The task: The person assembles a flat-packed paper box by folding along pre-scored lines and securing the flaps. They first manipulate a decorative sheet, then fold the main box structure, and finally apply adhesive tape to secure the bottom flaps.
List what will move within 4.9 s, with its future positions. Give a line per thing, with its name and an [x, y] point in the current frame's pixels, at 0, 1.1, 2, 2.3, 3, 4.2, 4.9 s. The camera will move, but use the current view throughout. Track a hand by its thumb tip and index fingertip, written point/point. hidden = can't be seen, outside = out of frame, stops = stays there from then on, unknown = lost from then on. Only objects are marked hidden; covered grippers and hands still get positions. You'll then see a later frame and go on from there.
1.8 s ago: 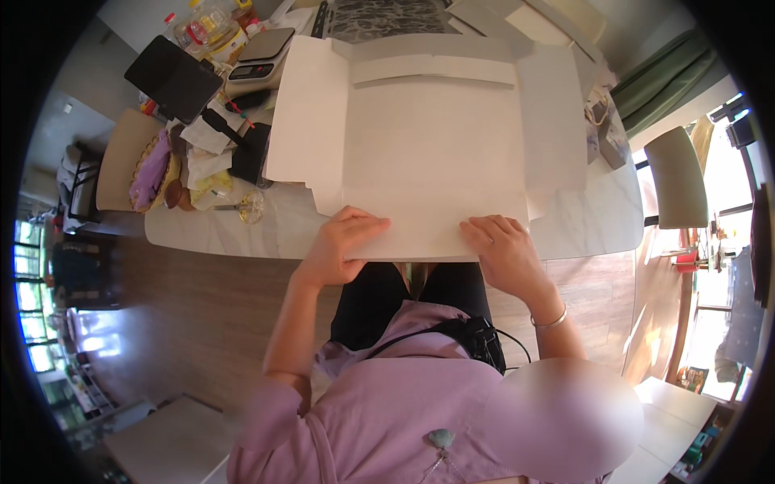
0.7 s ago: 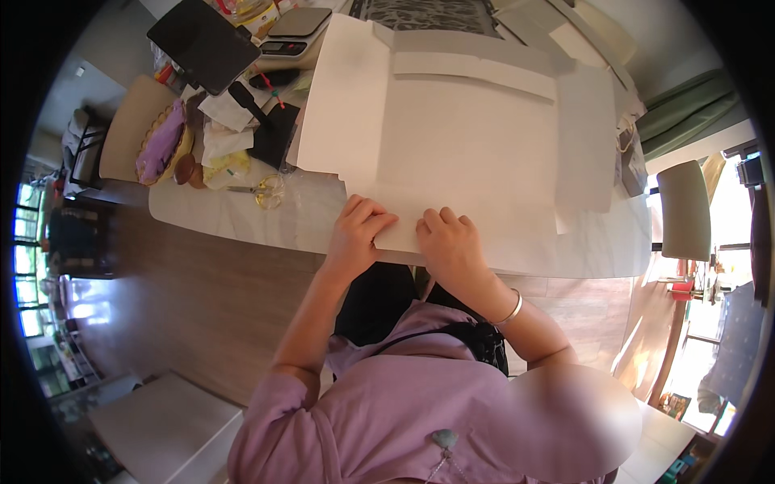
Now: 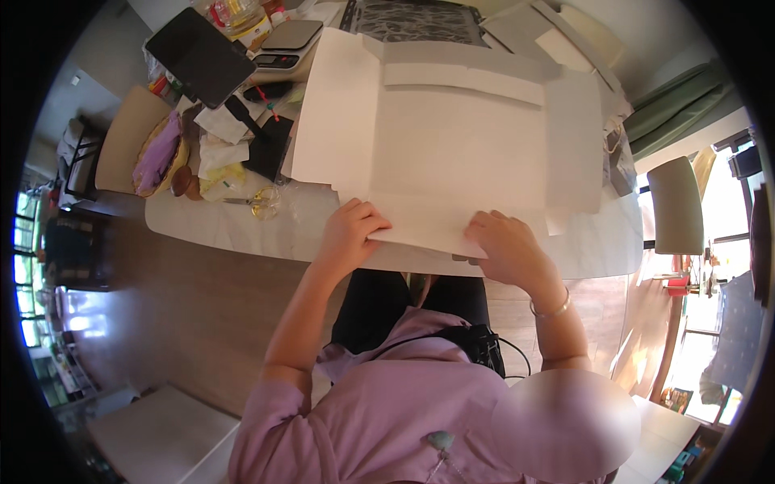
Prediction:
flat white and grey cardboard box blank: [458, 140] [460, 148] [465, 143] [466, 138] [481, 141] [485, 147] [492, 151]
left hand: [377, 235]/[386, 226] [428, 244]/[432, 238] [422, 224]/[421, 208] [426, 206]/[416, 177] [456, 212]/[465, 181] [413, 188]/[388, 123] [401, 185]/[365, 150]
right hand: [485, 248]/[472, 240] [479, 245]/[477, 243] [525, 231]/[530, 215] [523, 218]/[532, 195] [536, 200]/[540, 179] [523, 216]/[551, 181] [550, 232]/[576, 222]

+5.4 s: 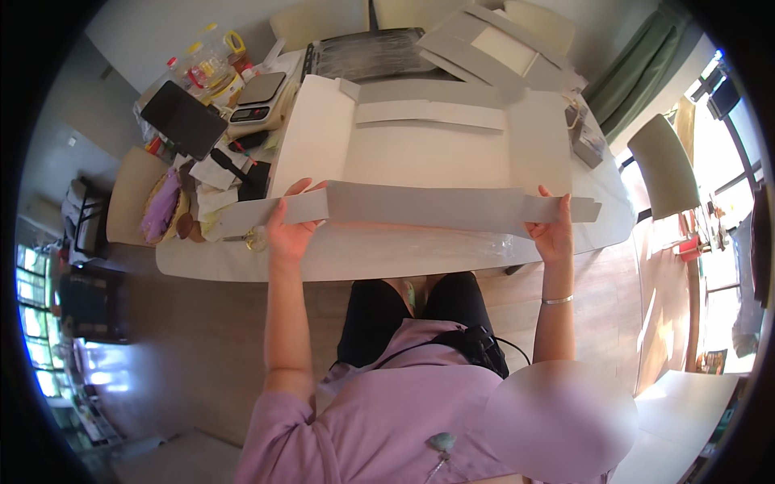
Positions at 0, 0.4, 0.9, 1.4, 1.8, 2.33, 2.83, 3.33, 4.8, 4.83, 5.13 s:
flat white and grey cardboard box blank: [426, 157] [422, 164] [429, 168] [430, 166] [430, 164] [428, 159] [422, 159] [422, 164] [403, 177] [403, 175] [409, 174]
left hand: [277, 199]/[307, 179] [260, 217]/[299, 188] [288, 181]/[309, 175] [296, 184]/[288, 179] [303, 197]/[258, 199] [455, 243]/[463, 187] [457, 241]/[463, 195] [460, 238]/[463, 220] [348, 240]/[342, 225] [347, 241]/[341, 228] [348, 245]/[344, 236]
right hand: [565, 196]/[541, 187] [568, 211]/[557, 186] [541, 188]/[534, 168] [571, 192]/[596, 185] [559, 209]/[590, 203] [523, 224]/[533, 214] [497, 231]/[506, 202] [498, 238]/[504, 225] [434, 237]/[429, 224] [433, 239]/[428, 225] [420, 244]/[414, 232]

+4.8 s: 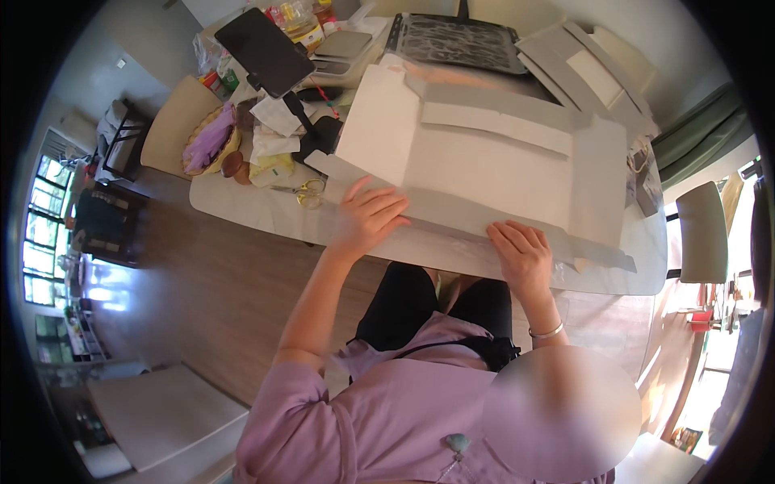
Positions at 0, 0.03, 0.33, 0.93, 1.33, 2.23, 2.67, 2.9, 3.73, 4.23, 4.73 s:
flat white and grey cardboard box blank: [482, 173] [482, 171] [488, 172] [501, 166] [504, 167] [507, 172] [496, 172] [495, 169] [481, 170] [472, 173] [461, 177]
left hand: [408, 220]/[407, 204] [406, 221]/[405, 206] [406, 226]/[406, 216] [444, 231]/[448, 215] [525, 242]/[540, 212] [532, 257]/[542, 231] [532, 255]/[534, 245] [533, 260]/[536, 251] [492, 249]/[498, 236] [439, 240]/[438, 217] [379, 214]/[351, 185]
right hand: [495, 241]/[495, 227] [494, 242]/[494, 228] [481, 244]/[480, 231] [563, 257]/[572, 257] [570, 252]/[562, 241] [543, 260]/[544, 258] [544, 262]/[551, 259] [552, 269]/[565, 260] [513, 251]/[514, 245] [511, 249]/[514, 244] [488, 245]/[494, 235]

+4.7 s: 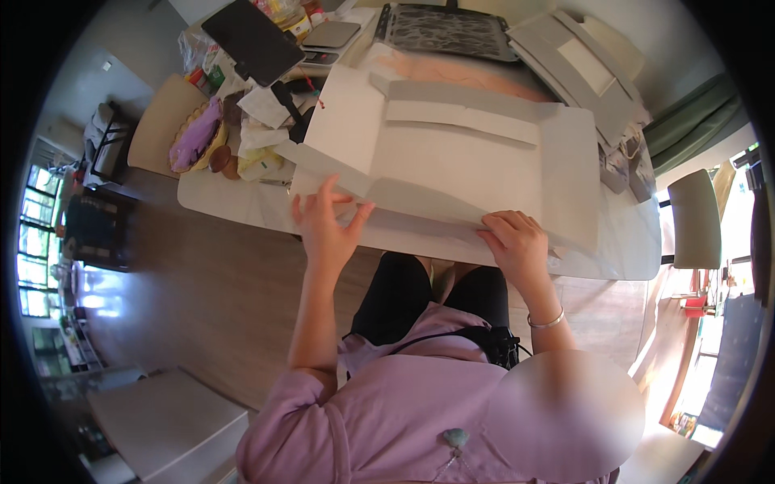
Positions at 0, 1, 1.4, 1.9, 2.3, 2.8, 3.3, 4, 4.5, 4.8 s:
flat white and grey cardboard box blank: [454, 163] [473, 166] [472, 168] [482, 168] [483, 168] [493, 169] [493, 164] [504, 165] [492, 170] [492, 170]
left hand: [371, 204]/[341, 175] [398, 209]/[384, 187] [417, 224]/[416, 209] [406, 225]/[406, 217] [397, 216]/[401, 205] [393, 198]/[398, 180] [419, 209]/[426, 190] [471, 230]/[464, 175] [461, 240]/[472, 198] [462, 247]/[473, 208]
right hand: [483, 232]/[489, 222] [473, 234]/[477, 224] [468, 235]/[474, 231] [438, 236]/[440, 229] [496, 250]/[506, 229] [569, 249]/[582, 232] [592, 256]/[587, 256] [596, 255]/[596, 253] [605, 256]/[604, 251] [567, 253]/[582, 239]

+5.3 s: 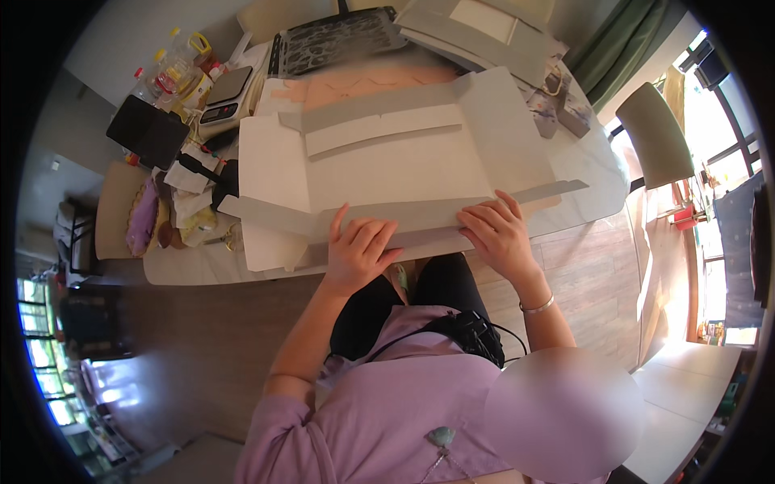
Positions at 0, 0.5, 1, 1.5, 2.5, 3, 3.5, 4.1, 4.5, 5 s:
flat white and grey cardboard box blank: [392, 171] [389, 173] [388, 177] [381, 179] [365, 184] [367, 182] [373, 181] [377, 180] stops
left hand: [397, 248]/[393, 225] [400, 249]/[394, 237] [396, 254]/[397, 243] [371, 235]/[348, 192] [333, 254]/[329, 225] [331, 247]/[328, 232] [369, 256]/[358, 212] [375, 249]/[369, 232] [405, 243]/[401, 219] [407, 243]/[404, 229]
right hand: [466, 230]/[464, 215] [477, 235]/[468, 224] [474, 253]/[467, 234] [447, 245]/[434, 189] [345, 250]/[339, 222] [345, 248]/[344, 231] [400, 240]/[387, 205] [405, 245]/[395, 222] [424, 239]/[417, 211] [455, 234]/[455, 217]

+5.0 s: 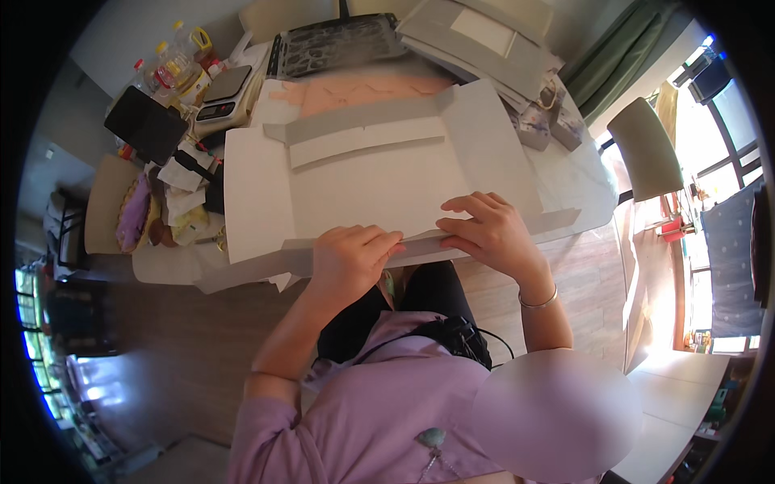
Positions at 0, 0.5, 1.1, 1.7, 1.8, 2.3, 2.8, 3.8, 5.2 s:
flat white and grey cardboard box blank: [375, 184] [375, 181] [368, 186] [363, 191] [361, 191] [362, 193] [364, 193] [371, 188] [380, 173]
left hand: [399, 250]/[397, 236] [425, 239]/[422, 232] [377, 236]/[363, 230] [370, 231]/[347, 237] [366, 231]/[345, 237] [357, 221]/[334, 239] [368, 251]/[351, 212] [354, 265]/[344, 245] [328, 246]/[322, 237]
right hand: [446, 242]/[447, 226] [474, 228]/[479, 217] [486, 223]/[485, 221] [428, 226]/[459, 223] [425, 224]/[456, 221] [376, 236]/[409, 227] [403, 207]/[441, 216] [426, 252]/[427, 234] [485, 242]/[477, 228]

